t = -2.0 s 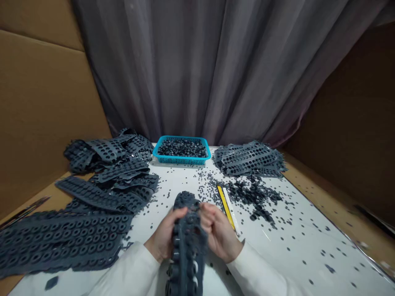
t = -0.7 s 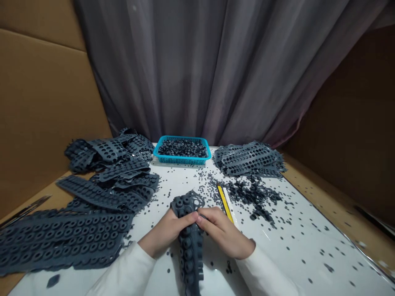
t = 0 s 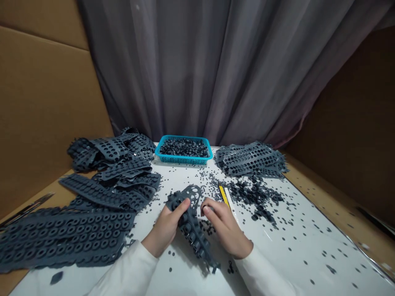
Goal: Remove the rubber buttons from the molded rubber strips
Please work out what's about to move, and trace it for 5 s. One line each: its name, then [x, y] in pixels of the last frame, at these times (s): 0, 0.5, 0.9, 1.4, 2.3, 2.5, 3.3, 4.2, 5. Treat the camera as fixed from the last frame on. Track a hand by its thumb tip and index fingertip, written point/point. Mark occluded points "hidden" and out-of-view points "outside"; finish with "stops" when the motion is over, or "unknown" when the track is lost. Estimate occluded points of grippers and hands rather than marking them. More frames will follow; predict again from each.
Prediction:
dark gray molded rubber strip: [191, 224] [191, 235] [187, 234] [189, 233] [193, 231] [191, 231] [186, 226] [175, 202] [184, 204]
left hand: [189, 198]/[190, 199] [201, 214]/[202, 212] [202, 222]/[203, 216] unknown
right hand: [204, 206]/[205, 219] [199, 220]/[208, 230] [201, 215]/[213, 229] [222, 194]/[225, 211] [201, 214]/[205, 223] [197, 219]/[204, 228] [225, 196]/[228, 211] unknown

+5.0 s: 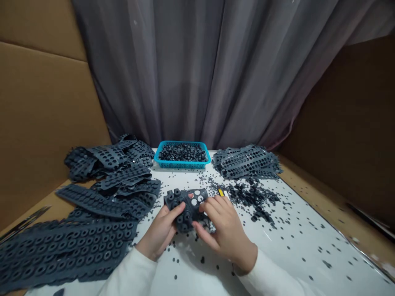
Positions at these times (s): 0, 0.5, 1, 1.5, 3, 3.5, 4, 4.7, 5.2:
dark gray molded rubber strip: [187, 210] [185, 218] [190, 225] [194, 223] [185, 213] stops
left hand: [185, 202]/[189, 194] [196, 218]/[195, 214] [191, 215]/[189, 214] unknown
right hand: [199, 220]/[202, 217] [197, 220]/[209, 229] [203, 215]/[209, 226] [213, 200]/[218, 216] [197, 221]/[201, 229] [202, 213]/[207, 224] [212, 200]/[211, 214] [198, 218]/[206, 232] [201, 216]/[208, 231]

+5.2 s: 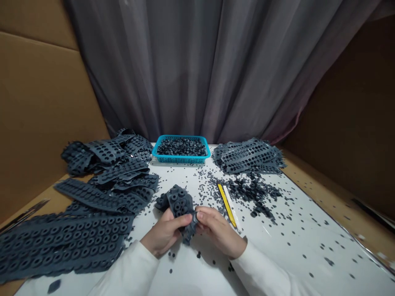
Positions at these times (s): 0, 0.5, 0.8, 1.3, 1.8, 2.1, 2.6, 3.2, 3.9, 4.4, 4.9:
dark gray molded rubber strip: [179, 206] [176, 203] [175, 201] [175, 197] [179, 198] [181, 199] [192, 233] [190, 220] [189, 225] [189, 224] [187, 221]
yellow stick tool: [226, 206] [226, 206] [226, 206] [226, 206] [226, 206] [226, 206] [226, 206] [228, 208] [234, 220] [222, 213] [217, 232]
left hand: [192, 215]/[192, 207] [184, 207]/[181, 202] [183, 207]/[180, 201] [182, 201]/[180, 193] [173, 191]/[175, 186] [183, 200]/[180, 186] [179, 195]/[178, 190] [185, 183]/[184, 170] [178, 252]/[186, 246] [183, 253]/[186, 245] [182, 266]/[186, 256]
right hand: [196, 212]/[204, 226] [209, 197]/[213, 214] [210, 196]/[209, 213] [195, 139]/[195, 139] [193, 139]/[192, 141] [202, 193]/[200, 196] [213, 271]/[218, 271] [230, 198]/[223, 202] [229, 202]/[230, 209] [219, 208]/[220, 206] [204, 227]/[211, 235]

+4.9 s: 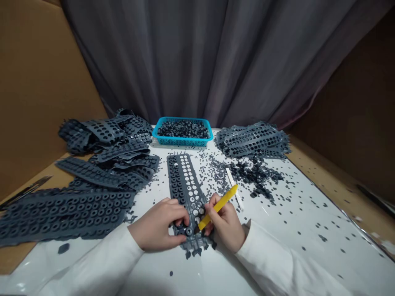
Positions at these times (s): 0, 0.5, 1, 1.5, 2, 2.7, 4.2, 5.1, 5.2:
yellow stick tool: [218, 206] [220, 209] [220, 218] [223, 218] [224, 219] [222, 212] [224, 218] [216, 200] [216, 200]
left hand: [181, 237]/[185, 228] [186, 236]/[187, 228] [189, 237]/[190, 232] [189, 229]/[190, 235] [183, 211]/[182, 214] [184, 221]/[189, 218] [184, 201]/[182, 203] [175, 196]/[173, 202] [172, 200]/[173, 200]
right hand: [204, 204]/[210, 211] [204, 206]/[209, 215] [200, 220]/[205, 227] [201, 220]/[208, 228] [200, 221]/[208, 229] [199, 211]/[209, 218] [200, 213]/[210, 221] [196, 202]/[205, 207] [196, 202]/[204, 207]

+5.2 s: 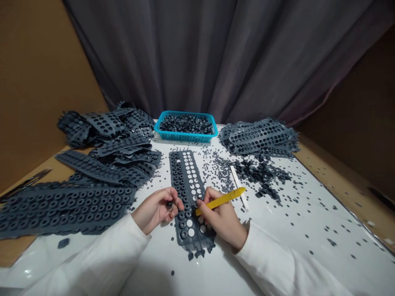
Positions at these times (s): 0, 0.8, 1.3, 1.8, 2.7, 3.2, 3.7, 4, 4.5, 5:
yellow stick tool: [221, 201] [224, 208] [224, 205] [218, 198] [216, 197] [216, 190] stops
handful of black rubber buttons: [169, 205] [167, 192] [166, 184] [174, 193] [162, 182] [170, 190] hidden hidden hidden hidden
left hand: [174, 198]/[175, 198] [190, 211]/[188, 220] [180, 185]/[178, 187] [180, 200]/[184, 200] [177, 183]/[176, 186] [179, 193]/[185, 195] [185, 203]/[190, 202] [185, 200]/[188, 205] [178, 173]/[176, 175] [193, 121]/[191, 124]
right hand: [199, 201]/[208, 207] [202, 205]/[209, 213] [201, 201]/[210, 209] [198, 196]/[206, 202] [198, 197]/[205, 203] [197, 189]/[204, 195] stops

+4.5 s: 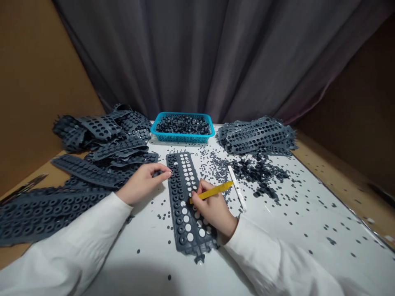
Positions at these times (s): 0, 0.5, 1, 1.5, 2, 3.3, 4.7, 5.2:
yellow stick tool: [212, 192] [212, 194] [212, 195] [211, 183] [209, 185] [206, 174] [200, 178] [204, 176]
left hand: [173, 175]/[172, 177] [189, 122]/[187, 125] [179, 106]/[178, 104] [177, 194]/[180, 191] [180, 197]/[183, 194] [177, 173]/[177, 173] [182, 191]/[183, 194] [171, 164]/[170, 167]
right hand: [194, 193]/[201, 197] [194, 192]/[200, 198] [195, 193]/[201, 198] [193, 183]/[200, 187] [192, 185]/[198, 190] [190, 178]/[196, 182] [189, 182]/[192, 185] [189, 179]/[195, 182]

